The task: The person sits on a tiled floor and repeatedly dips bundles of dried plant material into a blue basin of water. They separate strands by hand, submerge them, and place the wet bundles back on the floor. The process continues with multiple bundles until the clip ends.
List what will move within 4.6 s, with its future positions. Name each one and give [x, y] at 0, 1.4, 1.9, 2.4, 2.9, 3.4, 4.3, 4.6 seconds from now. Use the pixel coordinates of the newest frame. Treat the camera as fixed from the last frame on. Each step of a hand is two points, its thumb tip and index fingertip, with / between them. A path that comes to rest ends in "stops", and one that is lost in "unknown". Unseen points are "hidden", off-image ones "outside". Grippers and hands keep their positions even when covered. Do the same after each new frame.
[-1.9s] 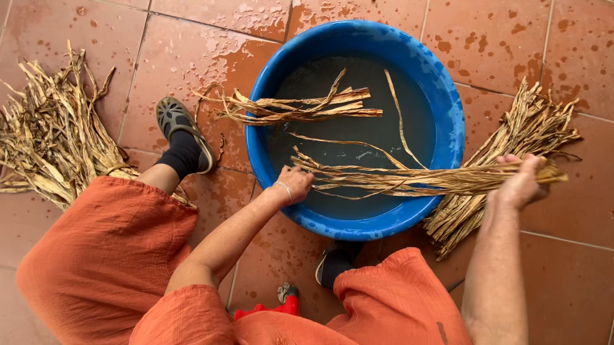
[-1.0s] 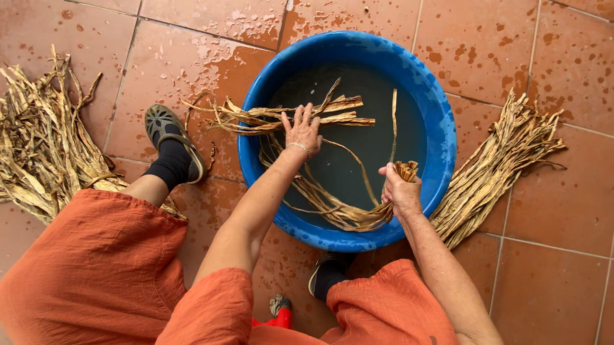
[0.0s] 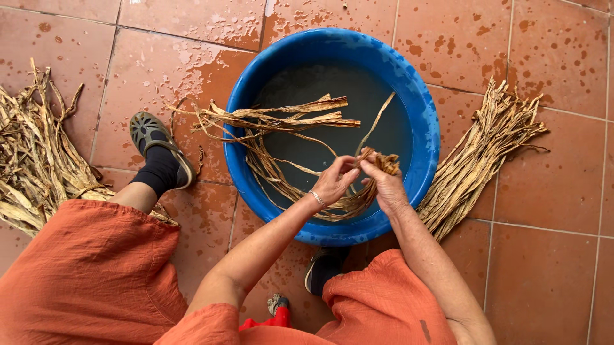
bundle of dried plant strands: [331, 211] [425, 179] [384, 173] [348, 208] [336, 209] [333, 206] [391, 184] [414, 183]
dried plant strand: hidden hidden hidden [271, 136] [285, 191] [286, 196] hidden hidden
left hand: [357, 172]/[354, 161] [319, 209]/[317, 208] [294, 159]/[297, 150] [294, 141]/[294, 139] [329, 188]/[331, 186] [365, 173]/[365, 174] [357, 205]/[350, 207] [324, 206]/[321, 203]
right hand: [364, 162]/[364, 153] [537, 174]/[522, 173] [445, 137]/[445, 141] [386, 162]/[380, 168] [381, 158]/[370, 155] [373, 164]/[367, 161] [482, 162]/[480, 162] [523, 179]/[513, 179]

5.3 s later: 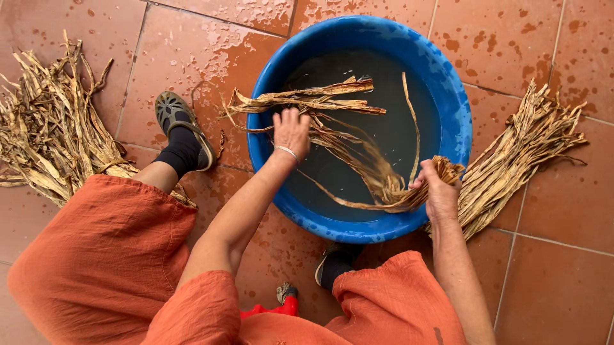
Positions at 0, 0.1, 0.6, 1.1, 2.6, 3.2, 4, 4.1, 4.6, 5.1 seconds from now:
bundle of dried plant strands: [384, 187] [381, 187] [374, 198] [354, 199] [370, 188] [444, 177] [452, 171] [454, 173] [408, 169] [389, 174]
dried plant strand: hidden [282, 118] [293, 145] [305, 196] [318, 203] hidden hidden hidden hidden hidden
dried plant strand: hidden hidden hidden [317, 102] [317, 102] [317, 102] [317, 102] [317, 102] [314, 93] [329, 111]
left hand: [302, 134]/[301, 123] [291, 127]/[290, 112] [330, 142]/[328, 143] [349, 184]/[350, 182] [384, 204]/[378, 204] [341, 196]/[337, 195] [301, 160]/[303, 159] [300, 154]/[302, 154] [323, 121]/[326, 113] [364, 118]/[369, 111]
right hand: [424, 161]/[425, 163] [420, 165]/[424, 161] [411, 160]/[403, 161] [415, 159]/[418, 146] [465, 165]/[457, 164] [568, 171]/[554, 169] [587, 173]/[569, 178] [599, 182]/[583, 187] [487, 155]/[490, 153] [440, 150]/[443, 145]

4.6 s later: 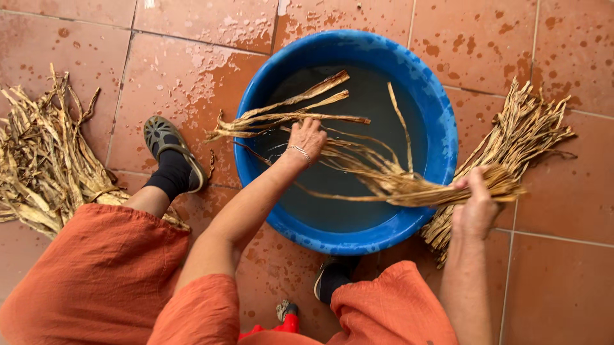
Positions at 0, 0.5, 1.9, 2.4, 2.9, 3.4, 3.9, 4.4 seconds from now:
bundle of dried plant strands: [403, 187] [384, 193] [361, 205] [447, 213] [480, 205] [466, 196] [408, 205] [364, 216]
dried plant strand: [305, 116] [321, 133] [311, 235] hidden hidden hidden hidden hidden
dried plant strand: hidden hidden [290, 139] [290, 139] [290, 139] [290, 139] [283, 122] [267, 248]
left hand: [316, 142]/[318, 133] [356, 137]/[361, 129] [408, 186]/[407, 190] [365, 227]/[362, 228] [331, 214]/[329, 215] [308, 192]/[311, 185] [300, 125]/[295, 121] [342, 200]/[347, 193]
right hand: [479, 170]/[482, 168] [432, 167]/[436, 162] [461, 141]/[458, 143] [565, 175]/[562, 175] outside/[612, 200] [599, 166]/[596, 165] [470, 155]/[476, 161] [404, 163]/[395, 163]

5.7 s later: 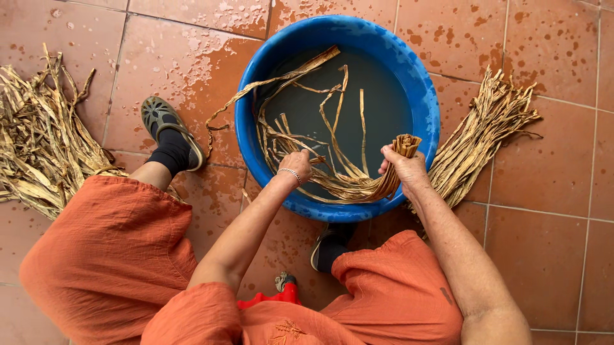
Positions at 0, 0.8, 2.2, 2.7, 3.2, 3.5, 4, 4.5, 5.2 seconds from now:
bundle of dried plant strands: [345, 189] [341, 200] [455, 157] [382, 156] [352, 178] [353, 175] [349, 175] [384, 163] [417, 154]
dried plant strand: hidden hidden [282, 104] [287, 104] [328, 154] [326, 182] [315, 190] hidden hidden
left hand: [304, 165]/[303, 160] [374, 150]/[380, 145] [298, 170]/[302, 164] [295, 109]/[290, 101] [338, 148]/[348, 145] [349, 166]/[359, 169] [370, 151]/[373, 155] [357, 171]/[353, 179] [300, 175]/[301, 165]
right hand: [384, 148]/[385, 150] [380, 150]/[372, 143] [575, 121]/[567, 126] [418, 125]/[417, 126] [387, 135]/[384, 136] [383, 134]/[383, 134] [374, 144]/[371, 141] [440, 122]/[438, 121] [501, 121]/[501, 122]

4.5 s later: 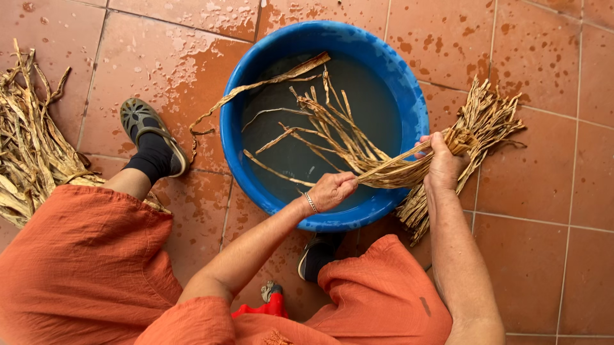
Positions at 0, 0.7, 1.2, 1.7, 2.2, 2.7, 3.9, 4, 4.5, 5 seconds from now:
bundle of dried plant strands: [382, 172] [413, 164] [401, 164] [394, 156] [368, 171] [341, 179] [347, 163] [352, 162] [394, 168] [424, 183]
dried plant strand: [249, 86] [249, 86] [243, 88] [254, 155] [250, 165] [277, 174] [291, 187] [292, 185] hidden hidden
left hand: [354, 180]/[351, 188] [296, 182]/[297, 172] [262, 105]/[259, 98] [269, 171]/[271, 161] [290, 133]/[288, 120] [359, 153]/[364, 165] [384, 158]/[378, 162] [383, 163]/[376, 169] [344, 190]/[340, 191] [291, 179]/[285, 181]
right hand: [436, 134]/[434, 133] [493, 135]/[493, 135] [463, 136]/[475, 136] [441, 130]/[442, 132] [382, 156]/[381, 158] [369, 153]/[365, 146] [405, 134]/[403, 135] [415, 134]/[414, 135] [474, 153]/[471, 156] [518, 185]/[512, 183]

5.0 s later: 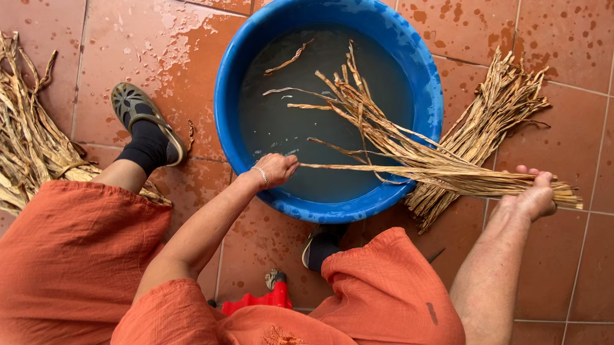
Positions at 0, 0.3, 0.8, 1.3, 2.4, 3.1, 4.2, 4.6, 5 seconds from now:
bundle of dried plant strands: [441, 170] [452, 168] [441, 164] [448, 125] [340, 142] [341, 154] [294, 188] [288, 186] [285, 185]
left hand: [297, 161]/[291, 162] [288, 144]/[287, 139] [426, 197]/[435, 122] [335, 117]/[334, 110] [279, 132]/[280, 128] [360, 163]/[366, 152] [325, 184]/[325, 182] [326, 189]/[319, 181] [321, 189]/[315, 181]
right hand: [550, 177]/[543, 175] [563, 179]/[557, 179] [545, 141]/[539, 143] outside [421, 133]/[425, 133] [445, 141]/[445, 142] [352, 143]/[357, 141] [377, 125]/[381, 121] [379, 129]/[375, 137]

